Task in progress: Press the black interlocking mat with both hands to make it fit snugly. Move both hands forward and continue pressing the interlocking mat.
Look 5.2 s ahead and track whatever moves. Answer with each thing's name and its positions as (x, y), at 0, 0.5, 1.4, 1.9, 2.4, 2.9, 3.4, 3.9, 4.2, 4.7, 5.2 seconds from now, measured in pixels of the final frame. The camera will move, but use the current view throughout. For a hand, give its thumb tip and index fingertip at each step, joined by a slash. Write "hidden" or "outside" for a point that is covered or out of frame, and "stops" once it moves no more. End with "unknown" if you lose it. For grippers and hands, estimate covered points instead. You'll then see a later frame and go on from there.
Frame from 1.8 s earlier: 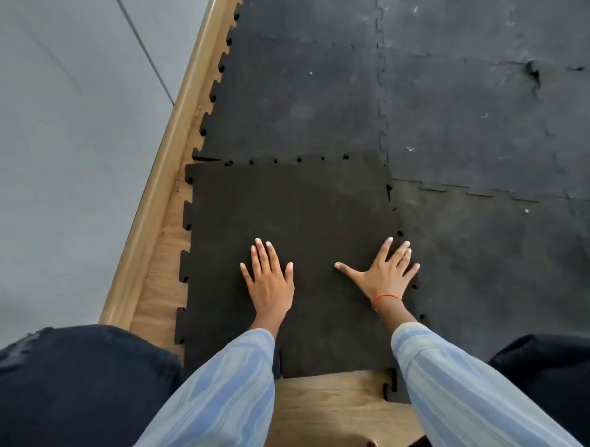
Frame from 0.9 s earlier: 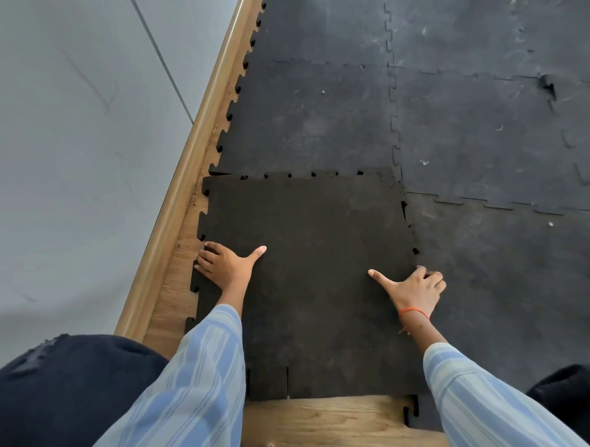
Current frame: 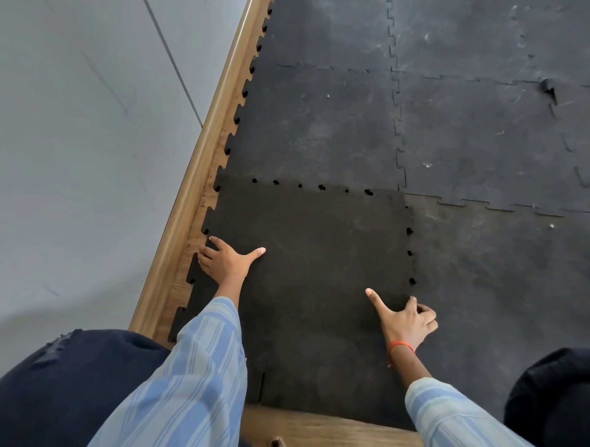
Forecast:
black interlocking mat tile: (304, 288) (307, 285) (303, 283) (300, 277) stops
left hand: (262, 248)/(210, 237) (259, 248)/(209, 237) (290, 252)/(244, 240) (293, 251)/(249, 242) (311, 257)/(274, 242) (312, 257)/(275, 241) (330, 241)/(296, 216) (349, 227)/(330, 181) (352, 225)/(330, 184) (349, 223)/(329, 192) (320, 213)/(288, 186)
right hand: (370, 291)/(407, 303) (366, 269)/(401, 283) (382, 273)/(420, 266) (372, 273)/(415, 263) (366, 278)/(414, 259) (375, 258)/(419, 248) (375, 224)/(415, 208) (371, 221)/(405, 201) (367, 222)/(403, 202) (373, 229)/(401, 214) (371, 228)/(400, 210)

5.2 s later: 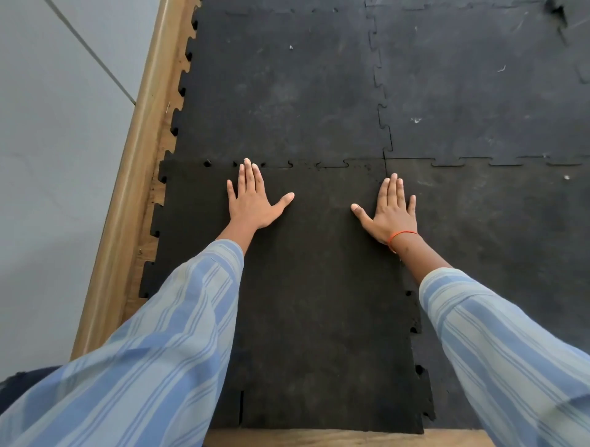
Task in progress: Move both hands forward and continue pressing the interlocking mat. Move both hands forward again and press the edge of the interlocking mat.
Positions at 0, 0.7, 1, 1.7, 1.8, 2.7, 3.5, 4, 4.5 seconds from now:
left hand: (292, 194)/(252, 166) (267, 193)/(216, 166) (270, 195)/(226, 171) (338, 245)/(313, 215) (338, 246)/(313, 215) (337, 251)/(314, 217) (336, 260)/(317, 226) (335, 271)/(316, 239) (335, 269)/(316, 238)
right hand: (354, 206)/(388, 180) (359, 215)/(391, 193) (360, 214)/(390, 192) (361, 233)/(395, 208) (366, 237)/(401, 214) (368, 253)/(404, 237) (381, 286)/(407, 263) (384, 324)/(408, 303) (379, 300)/(388, 283)

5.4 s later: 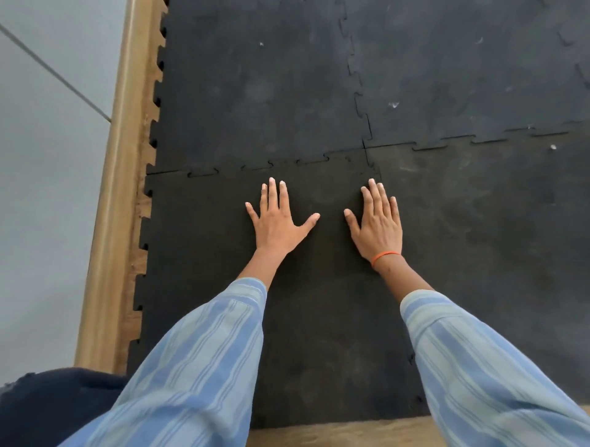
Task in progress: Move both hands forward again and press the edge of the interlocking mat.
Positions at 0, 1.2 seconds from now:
left hand: (316, 214)/(279, 182) (246, 188)/(188, 174)
right hand: (349, 210)/(366, 188) (305, 204)/(336, 157)

